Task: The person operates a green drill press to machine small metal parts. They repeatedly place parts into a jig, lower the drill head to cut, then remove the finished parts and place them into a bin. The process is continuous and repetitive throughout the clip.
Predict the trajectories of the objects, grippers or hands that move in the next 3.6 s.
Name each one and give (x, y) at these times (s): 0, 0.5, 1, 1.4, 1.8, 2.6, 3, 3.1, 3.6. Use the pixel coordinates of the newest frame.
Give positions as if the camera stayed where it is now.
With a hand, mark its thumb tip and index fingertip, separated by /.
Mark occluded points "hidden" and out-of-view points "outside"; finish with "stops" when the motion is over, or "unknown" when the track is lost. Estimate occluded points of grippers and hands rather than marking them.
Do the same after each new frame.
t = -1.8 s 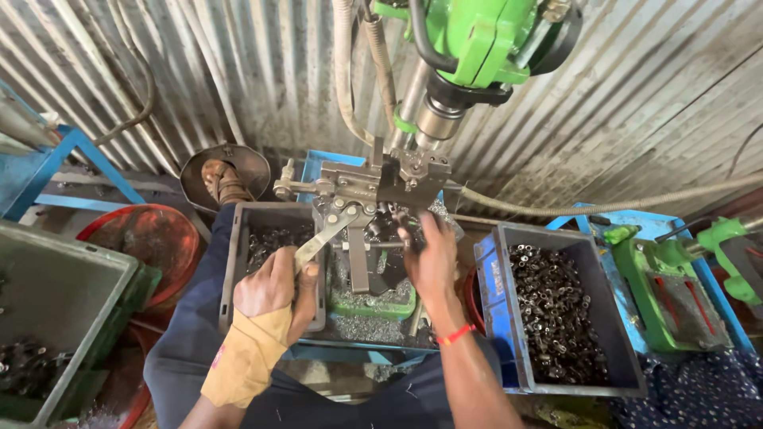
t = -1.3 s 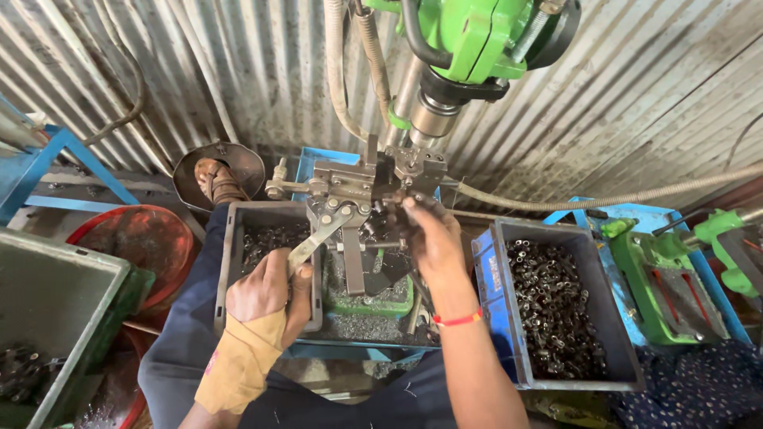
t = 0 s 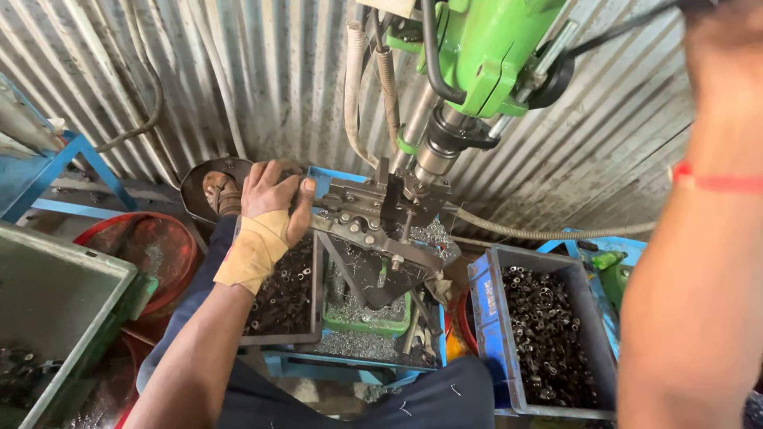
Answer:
steel toggle clamp lever: (316, 222) (315, 221) (315, 223) (313, 222) (313, 226) (315, 258) stops
black drill press feed handle: (632, 24) (624, 94) (610, 104) (606, 111) hidden hidden hidden hidden hidden
small dark metal part: hidden hidden hidden hidden hidden hidden (385, 239) (389, 234) (400, 216)
left hand: (311, 186)/(305, 182) (309, 184)/(302, 181) (307, 184)/(300, 183) (308, 184)/(299, 184) (300, 196)/(298, 186) (304, 279)/(299, 269) stops
right hand: outside outside/(714, 100) outside/(726, 140) outside/(716, 167) (667, 221)/(662, 193) (384, 323)/(382, 319) (378, 252)/(380, 239) (380, 261)/(382, 246) (409, 228)/(415, 218)

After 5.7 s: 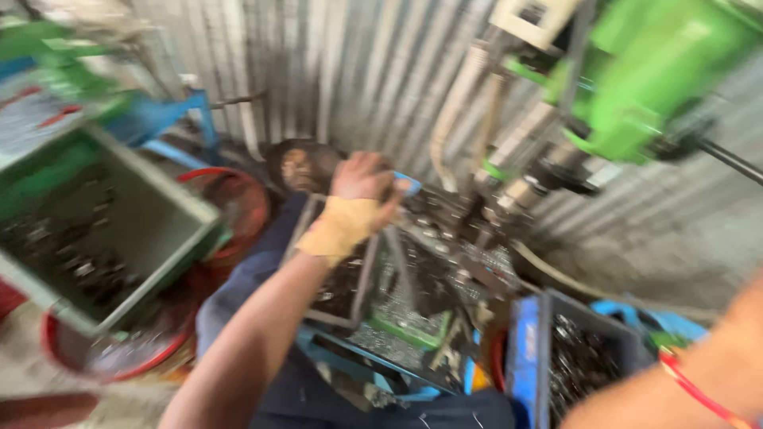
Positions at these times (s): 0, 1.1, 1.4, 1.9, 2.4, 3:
steel toggle clamp lever: (399, 218) (378, 255) (380, 255) (379, 254) (382, 252) (374, 243)
small dark metal part: hidden (474, 235) (465, 302) hidden hidden hidden
small dark metal part: hidden hidden hidden (443, 245) (477, 241) (471, 230)
left hand: (403, 190)/(391, 185) (369, 275)/(361, 262) (374, 274)/(365, 264) (372, 273)/(361, 266) (370, 272)/(361, 266) (356, 244)/(355, 238)
right hand: outside (498, 236)/(487, 235) (457, 301)/(460, 299) (429, 262)/(434, 258) (491, 253)/(489, 247) (480, 236)/(480, 234)

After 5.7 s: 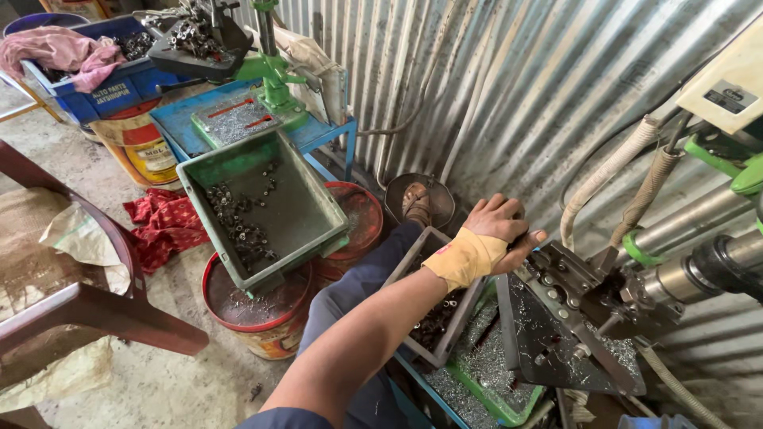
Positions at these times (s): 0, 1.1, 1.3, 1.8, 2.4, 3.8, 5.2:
steel toggle clamp lever: (528, 279) (510, 301) (504, 304) (491, 301) (493, 301) (506, 274) (501, 270)
small dark metal part: hidden (604, 324) (592, 395) hidden hidden hidden hidden
small dark metal part: hidden hidden hidden (575, 382) (600, 362) hidden hidden
left hand: (542, 240)/(518, 240) (503, 325)/(485, 299) (498, 330)/(481, 301) (485, 322)/(475, 304) (487, 323)/(479, 299) (518, 240)/(506, 235) (516, 237)/(503, 231)
right hand: outside (626, 328)/(616, 327) (584, 398)/(583, 392) (552, 376)/(559, 369) (595, 360)/(600, 353) outside outside

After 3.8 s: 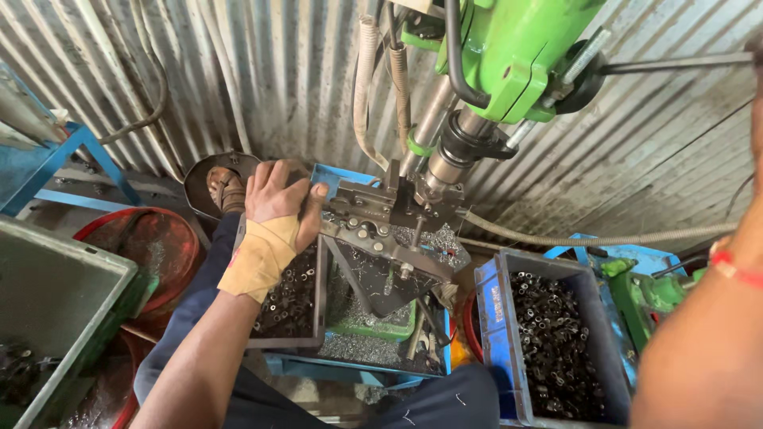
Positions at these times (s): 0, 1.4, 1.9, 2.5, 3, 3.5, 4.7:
steel toggle clamp lever: (328, 229) (323, 227) (317, 235) (320, 264) (323, 263) (321, 264) (327, 224)
black drill press feed handle: (677, 62) (644, 123) hidden hidden hidden hidden hidden
small dark metal part: hidden hidden hidden hidden (399, 218) (435, 244) hidden
left hand: (321, 192)/(310, 190) (318, 189)/(306, 188) (303, 213)/(300, 188) (314, 287)/(303, 283) (318, 286)/(308, 282) (313, 286)/(302, 284) (323, 191)/(309, 193)
right hand: outside outside/(750, 162) (630, 218)/(633, 200) (406, 301)/(405, 302) (386, 259)/(382, 251) (438, 249)/(434, 236) unknown

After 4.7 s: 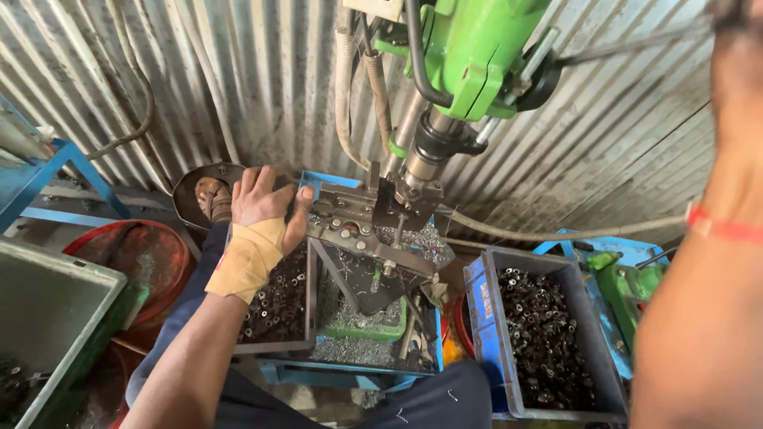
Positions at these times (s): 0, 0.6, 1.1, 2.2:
steel toggle clamp lever: (314, 228) (313, 229) (311, 230) (311, 265)
left hand: (308, 195)/(295, 197) (310, 194)/(297, 193) (310, 194)/(294, 195) (302, 296)/(289, 273)

